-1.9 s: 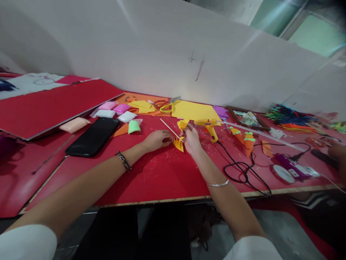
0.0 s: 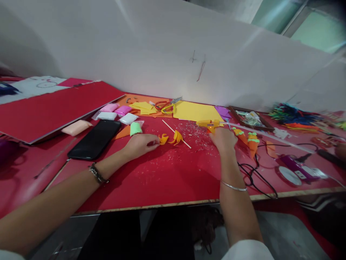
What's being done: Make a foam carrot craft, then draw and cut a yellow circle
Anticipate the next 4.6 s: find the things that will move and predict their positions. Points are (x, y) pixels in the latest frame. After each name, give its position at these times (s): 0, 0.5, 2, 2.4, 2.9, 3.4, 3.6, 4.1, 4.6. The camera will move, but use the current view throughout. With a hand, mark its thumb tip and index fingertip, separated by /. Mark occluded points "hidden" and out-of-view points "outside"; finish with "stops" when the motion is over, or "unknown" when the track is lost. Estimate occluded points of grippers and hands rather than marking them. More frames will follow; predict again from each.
yellow hot glue gun: (211, 126) (210, 122) (177, 127) (177, 127) (178, 126) stops
yellow curled petal cluster: (163, 139) (151, 132) (149, 134) stops
left hand: (157, 145)/(158, 144) (142, 139)/(142, 140) (138, 138)/(141, 136) stops
right hand: (210, 134)/(216, 133) (212, 132)/(213, 126) (177, 138)/(181, 132) (177, 138)/(181, 131) (179, 137)/(182, 131) (179, 136)/(183, 130) stops

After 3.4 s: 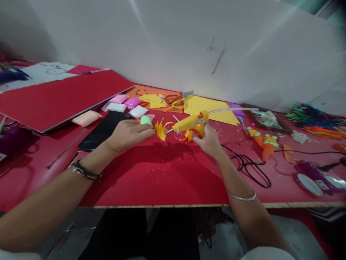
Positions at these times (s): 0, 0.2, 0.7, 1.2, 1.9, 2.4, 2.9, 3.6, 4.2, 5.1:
yellow hot glue gun: (194, 123) (194, 123) (194, 122) (194, 122) (200, 119) (223, 124) stops
yellow curled petal cluster: (161, 131) (161, 131) (161, 130) (161, 131) (160, 129) (159, 124) (160, 125) (163, 129) stops
yellow curled petal cluster: (188, 135) (188, 135) (188, 135) (188, 135) (188, 135) (188, 135) (188, 135) (190, 126) (190, 123) (186, 128)
right hand: (192, 134)/(196, 127) (192, 133)/(196, 127) (192, 133)/(197, 129) (194, 133)/(198, 128) (198, 130)/(204, 124) (218, 130)/(226, 128) (224, 135)/(230, 142) (191, 126)/(196, 140) (191, 128)/(190, 124) (191, 126)/(190, 118)

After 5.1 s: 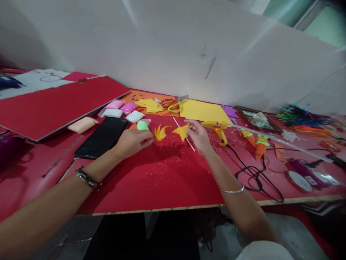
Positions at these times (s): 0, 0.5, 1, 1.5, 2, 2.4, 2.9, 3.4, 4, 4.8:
yellow curled petal cluster: (160, 134) (160, 133) (162, 140) (163, 142) (163, 145) (164, 146) (162, 148) (163, 149) stops
yellow curled petal cluster: (182, 131) (180, 136) (177, 145) (173, 145) (171, 146) (170, 148) (169, 150) (168, 151) (167, 152) hidden
left hand: (151, 140)/(151, 140) (151, 140)/(151, 140) (155, 144)/(153, 143) (155, 146)/(154, 146) (155, 149)/(155, 148) (155, 150)/(156, 149) (155, 152)/(155, 151) (160, 148)/(157, 147) (161, 150)/(159, 149) (161, 149)/(159, 149)
right hand: (187, 129)/(185, 122) (186, 132)/(180, 129) (180, 140)/(177, 141) (180, 141)/(179, 143) (177, 143)/(176, 146) (175, 145)/(174, 147) (175, 147)/(171, 148) (173, 148)/(172, 150) (171, 149)/(172, 152) (169, 148)/(167, 150)

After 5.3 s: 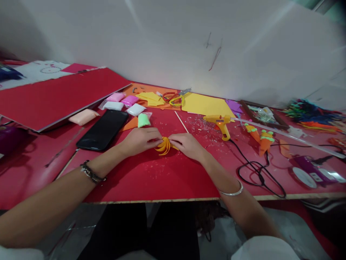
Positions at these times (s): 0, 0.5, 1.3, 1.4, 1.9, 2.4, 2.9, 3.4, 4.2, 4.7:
yellow curled petal cluster: (163, 145) (164, 141) (166, 135) (165, 136) (165, 139) (165, 139) (165, 139) (165, 138) (161, 140) (160, 142)
left hand: (162, 142)/(159, 142) (161, 140)/(162, 138) (161, 142)/(162, 139) (161, 142)/(162, 140) (162, 142)/(162, 139) (162, 142)/(163, 140) (161, 142)/(163, 141) (163, 143)/(164, 141) (165, 152)/(170, 125) (162, 147)/(170, 132)

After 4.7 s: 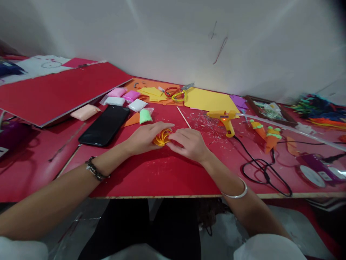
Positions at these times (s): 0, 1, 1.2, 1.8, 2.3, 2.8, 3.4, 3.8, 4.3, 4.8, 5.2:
yellow curled petal cluster: (162, 138) (167, 133) (170, 132) (169, 130) (169, 130) (169, 131) (169, 132) (168, 132) (170, 132) (164, 139) (162, 140)
left hand: (164, 143)/(172, 127) (166, 138)/(163, 126) (165, 136)/(163, 129) (163, 133)/(159, 136) (164, 135)/(160, 136) (165, 136)/(159, 135) (165, 136)/(159, 135) (165, 137)/(159, 137) (167, 142)/(168, 121) (168, 145)/(174, 120) (167, 145)/(173, 127)
right hand: (169, 144)/(169, 140) (177, 134)/(174, 132) (179, 132)/(176, 131) (177, 134)/(172, 133) (176, 135)/(172, 135) (175, 134)/(172, 135) (175, 135)/(171, 136) (175, 135)/(170, 136) (177, 133)/(175, 133) (172, 140)/(170, 138) (169, 144)/(168, 141)

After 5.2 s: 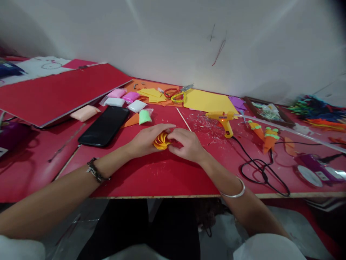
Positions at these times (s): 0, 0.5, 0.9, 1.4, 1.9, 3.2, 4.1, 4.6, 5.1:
yellow curled petal cluster: (161, 141) (158, 137) (158, 139) (158, 138) (159, 141) (158, 134) (162, 139) stops
left hand: (166, 145)/(173, 128) (166, 141)/(166, 135) (169, 145)/(165, 136) (168, 146)/(166, 135) (170, 152)/(168, 139) (168, 141)/(166, 129) (166, 143)/(169, 125) (169, 147)/(173, 128) (170, 150)/(175, 129)
right hand: (168, 145)/(167, 141) (172, 143)/(170, 142) (171, 140)/(170, 137) (170, 148)/(170, 142) (169, 144)/(172, 141) (167, 144)/(168, 130) (159, 151)/(159, 132) (159, 149)/(156, 138) (164, 146)/(158, 138)

